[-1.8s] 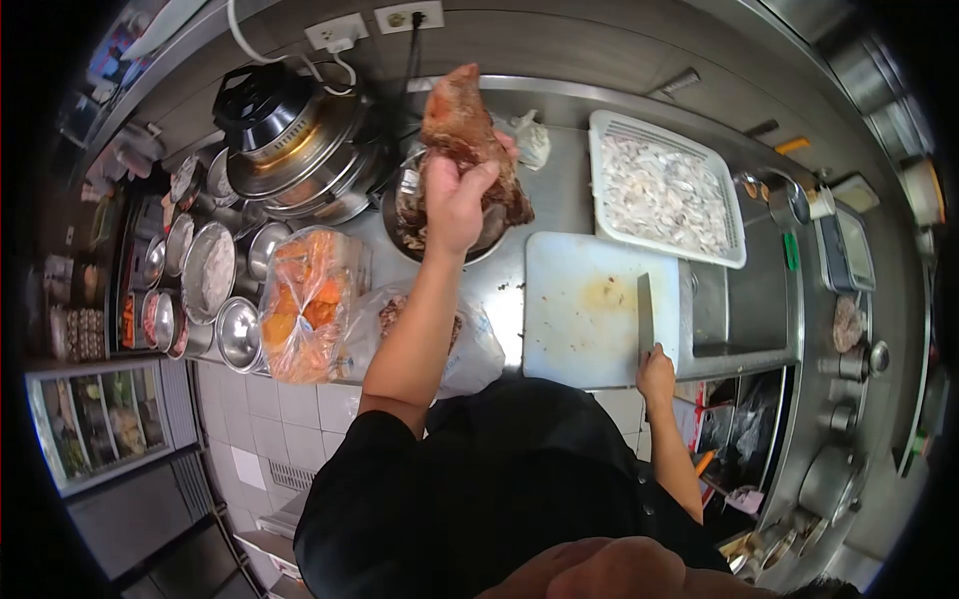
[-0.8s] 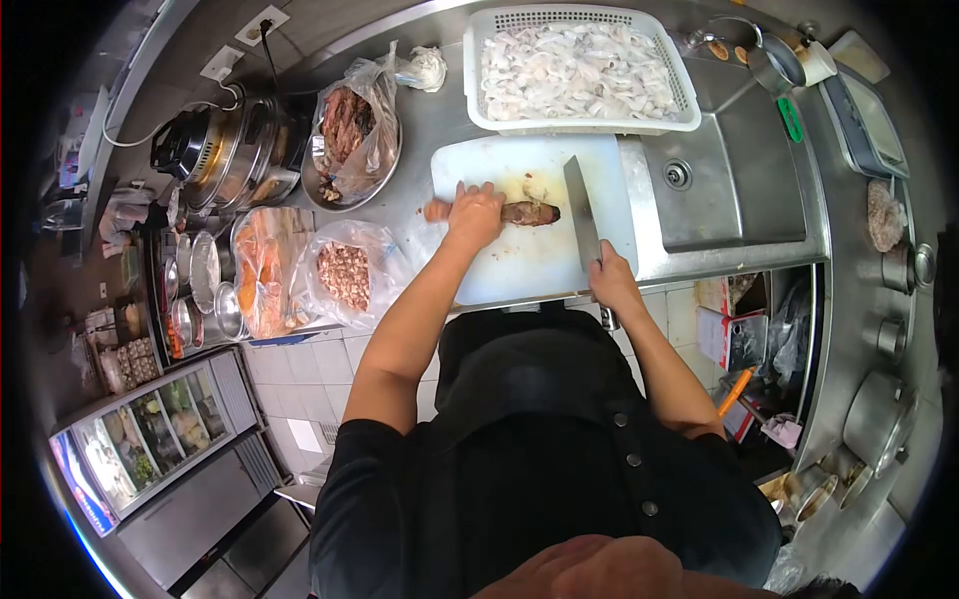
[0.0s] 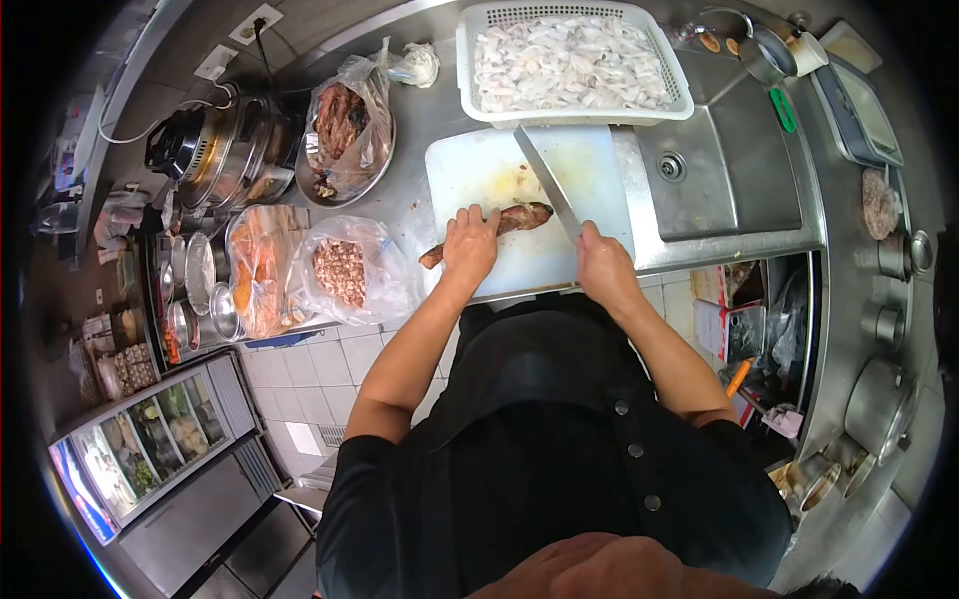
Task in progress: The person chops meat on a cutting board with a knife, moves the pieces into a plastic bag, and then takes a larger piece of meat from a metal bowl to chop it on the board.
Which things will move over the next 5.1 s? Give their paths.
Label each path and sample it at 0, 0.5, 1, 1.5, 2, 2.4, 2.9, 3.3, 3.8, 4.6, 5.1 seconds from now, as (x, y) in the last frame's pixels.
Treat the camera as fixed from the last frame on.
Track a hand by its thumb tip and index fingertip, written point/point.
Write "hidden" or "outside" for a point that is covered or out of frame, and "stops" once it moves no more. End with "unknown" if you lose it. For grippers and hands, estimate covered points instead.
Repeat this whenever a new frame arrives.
steel cleaver: (547, 183) (558, 191) (567, 204) (573, 211) (537, 217) (532, 207) (512, 184) (532, 183) (556, 200) (523, 197) (610, 209)
long piece of cured meat: (489, 231) (486, 227) (482, 239) (487, 239) (496, 232) (500, 233) (505, 237) (492, 238) (494, 243) (494, 243) (469, 231)
left hand: (488, 231)/(495, 209) (500, 234)/(496, 206) (557, 249)/(562, 214) (497, 247)/(493, 223) (515, 227)/(513, 207) (517, 218)/(509, 215) (520, 220)/(514, 215) (508, 235)/(509, 213) (510, 236)/(506, 217) (511, 232)/(508, 222) (563, 210)/(558, 194)
right hand: (583, 240)/(586, 240) (584, 237)/(591, 241) (587, 247)/(596, 250) (593, 256)/(602, 260) (584, 268)/(583, 265) (577, 259)/(575, 249) (549, 225)/(552, 226) (565, 228)/(563, 226) (580, 243)/(586, 247) (561, 248)/(561, 245) (619, 246)/(625, 250)

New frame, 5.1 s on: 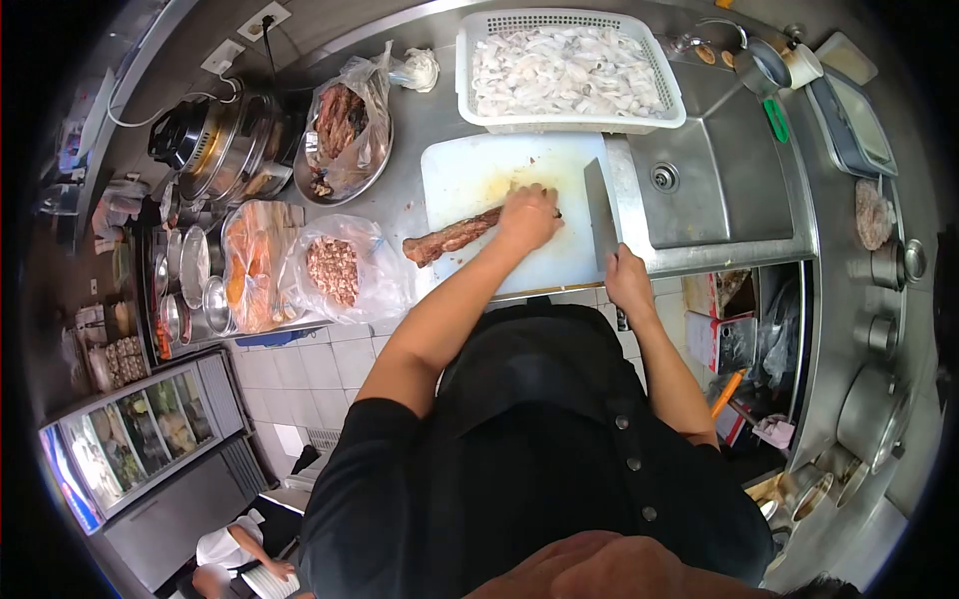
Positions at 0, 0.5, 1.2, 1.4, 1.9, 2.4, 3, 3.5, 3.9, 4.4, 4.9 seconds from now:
steel cleaver: (601, 214) (595, 214) (594, 210) (595, 210) (585, 218) (547, 224) (535, 216) (530, 214) (519, 204) (517, 218) (484, 197)
long piece of cured meat: (462, 234) (462, 234) (460, 230) (487, 220) (511, 214) (531, 191) (530, 191) (527, 185) (524, 180) (525, 193) (516, 188)
left hand: (554, 214)/(550, 198) (428, 165)/(424, 152) (456, 244)/(452, 219) (482, 229)/(481, 217) (488, 240)/(484, 213) (512, 244)/(484, 204) (512, 249)/(485, 205) unknown
right hand: (609, 250)/(614, 254) (603, 251)/(609, 253) (606, 248)/(611, 248) (608, 247)/(613, 248) (600, 259)/(598, 262) (567, 254)/(575, 264) (552, 244)/(557, 255) (547, 241)/(551, 254) (535, 230)/(539, 242) (532, 240)/(535, 253) (497, 232)/(507, 243)

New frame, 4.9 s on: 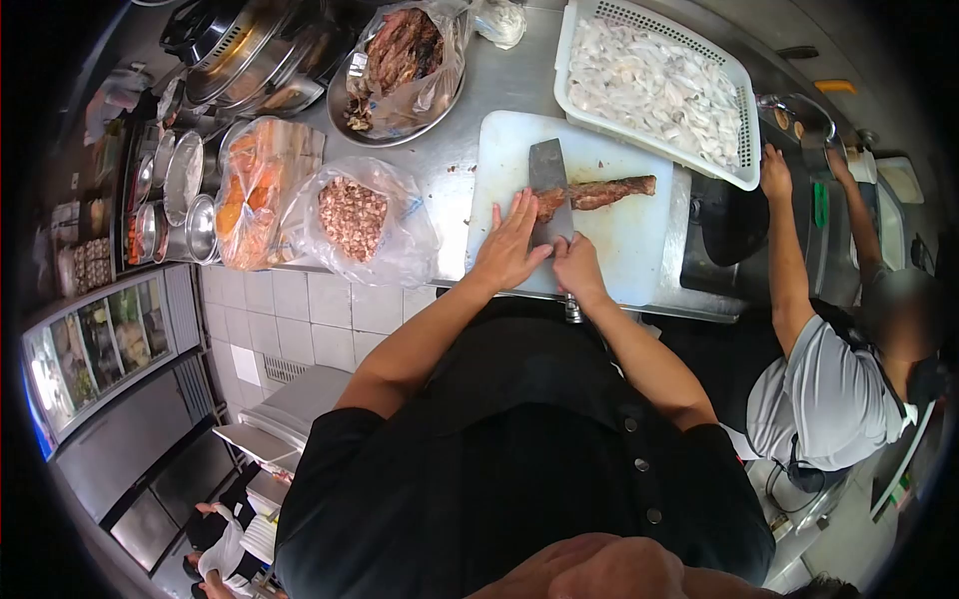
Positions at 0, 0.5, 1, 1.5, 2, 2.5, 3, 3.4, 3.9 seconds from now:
steel cleaver: (550, 192) (535, 188) (614, 225) (607, 228) (637, 237) (599, 239) (588, 217) (578, 214) (569, 213)
left hand: (548, 246)/(531, 193) (534, 208)/(527, 184) (567, 216)/(571, 188) (570, 240)/(558, 193) (567, 220)/(577, 211) (555, 251)/(540, 204) unknown
right hand: (554, 234)/(558, 246) (546, 230)/(553, 231) (619, 263)/(616, 269) (620, 264)/(622, 275) (642, 280)/(640, 287) (612, 275)/(611, 283) (602, 252)/(603, 262) (592, 244)/(593, 253) (584, 244)/(582, 256)

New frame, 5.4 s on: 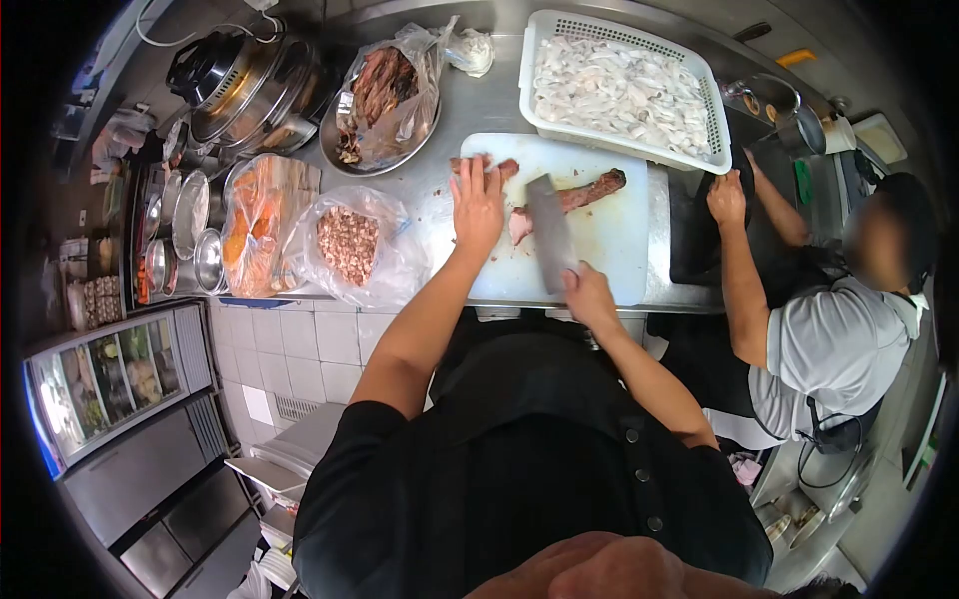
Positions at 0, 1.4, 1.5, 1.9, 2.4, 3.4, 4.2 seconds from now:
steel cleaver: (550, 232) (588, 233) (583, 227) (578, 239) (571, 241) (540, 216) (595, 240)
long piece of cured meat: (569, 199) hidden hidden (574, 209) (575, 210) (579, 206) (560, 225)
pink slice of cured meat: hidden hidden hidden hidden hidden (531, 206) (516, 166)
right hand: (565, 267)/(572, 268) (605, 261)/(608, 272) (599, 253)/(602, 264) (593, 265)/(597, 277) (587, 266)/(588, 276) (548, 245)/(556, 256) (603, 275)/(605, 283)

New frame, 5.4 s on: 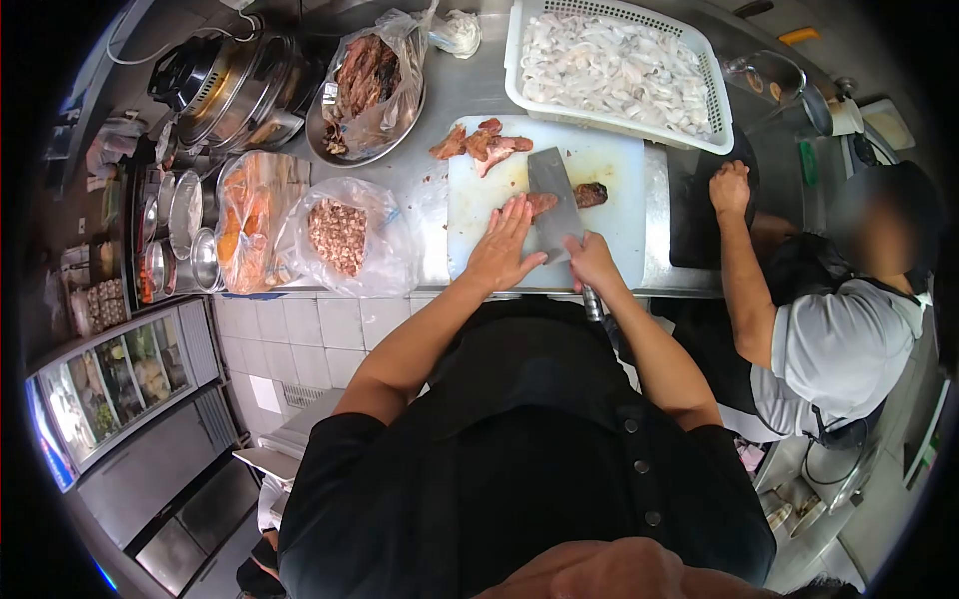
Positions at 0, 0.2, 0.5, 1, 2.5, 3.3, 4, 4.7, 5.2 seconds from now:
steel cleaver: (554, 204) (551, 205) (543, 207) (545, 225) (618, 257) (571, 235) (588, 226) (608, 216) (605, 223)
long piece of cured meat: (551, 201) (551, 199) (552, 200) (554, 202) (562, 192) (530, 215) (524, 219) (514, 228) (505, 228)
right hand: (564, 233)/(566, 247) (565, 235)/(569, 247) (556, 237)/(559, 248) (563, 255)/(569, 264) (625, 302)/(630, 294) (607, 290)/(607, 286) (601, 275)/(609, 280) (615, 265)/(618, 268) (611, 268)/(617, 271)

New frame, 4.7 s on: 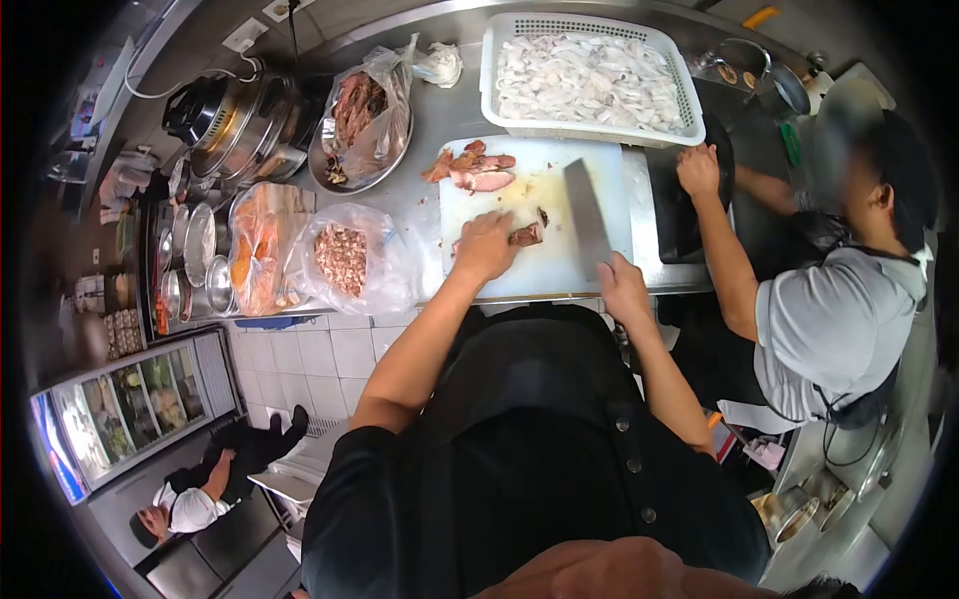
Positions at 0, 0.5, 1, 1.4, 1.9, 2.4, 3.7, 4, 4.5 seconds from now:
steel cleaver: (587, 217) (586, 225) (587, 226) (581, 219) (576, 229) (567, 230) (544, 231) (537, 233) (533, 256)
long piece of cured meat: (503, 240) (496, 240) (496, 240) (508, 233) (526, 225) hidden hidden hidden (531, 223)
left hand: (511, 237)/(510, 208) (500, 190)/(504, 180) (322, 167)/(322, 161) (491, 242)/(508, 219) (530, 263)/(527, 214) unknown
right hand: (598, 263)/(603, 266) (596, 267)/(604, 270) (596, 264)/(605, 264) (590, 265)/(599, 267) (578, 268)/(580, 274) (572, 260)/(575, 276) (547, 257)/(547, 273) (539, 262)/(538, 274) (540, 286)/(540, 300)

